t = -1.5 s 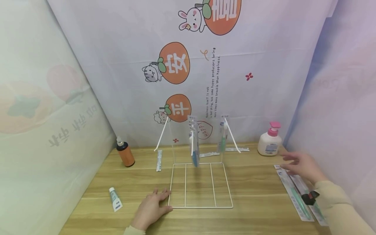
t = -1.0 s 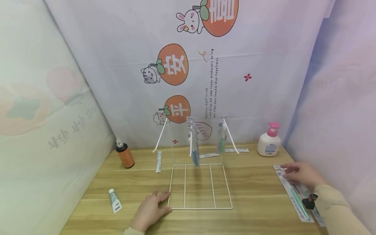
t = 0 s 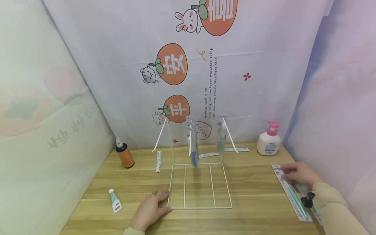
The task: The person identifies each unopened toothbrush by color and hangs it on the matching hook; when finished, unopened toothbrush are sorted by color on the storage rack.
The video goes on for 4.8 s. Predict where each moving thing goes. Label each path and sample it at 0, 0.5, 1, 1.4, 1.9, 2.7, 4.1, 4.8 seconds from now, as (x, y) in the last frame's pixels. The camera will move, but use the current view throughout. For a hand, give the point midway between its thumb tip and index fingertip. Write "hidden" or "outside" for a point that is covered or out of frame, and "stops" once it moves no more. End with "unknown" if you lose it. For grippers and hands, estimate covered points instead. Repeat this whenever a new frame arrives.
packaged green toothbrush: (291, 192) (291, 192) (284, 188) (273, 178) (257, 176) (240, 180) (224, 145) (224, 144)
right hand: (285, 173) (285, 172) (281, 167) (275, 156) (264, 159) (246, 167) (229, 132) (229, 132)

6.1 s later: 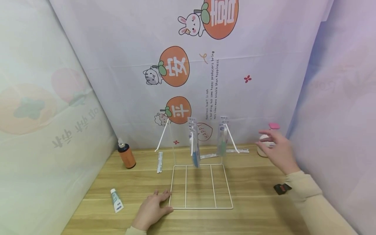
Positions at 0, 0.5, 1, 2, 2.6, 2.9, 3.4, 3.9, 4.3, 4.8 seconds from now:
packaged green toothbrush: (308, 196) (308, 196) (308, 196) (307, 196) (303, 192) (293, 175) (274, 165) (253, 183) (247, 184) (238, 169)
right hand: (262, 138) (295, 155) (296, 172) (298, 177) (294, 169) (290, 153) (274, 149) (250, 167) (244, 168) (237, 156)

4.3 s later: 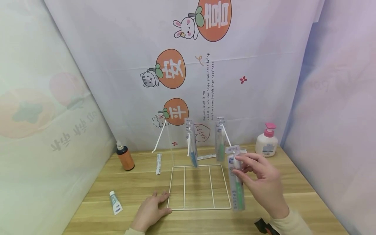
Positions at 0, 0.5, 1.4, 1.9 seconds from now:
packaged green toothbrush: (236, 180) (229, 166) (222, 148) (220, 147)
right hand: (239, 167) (233, 155) (227, 138) (227, 137)

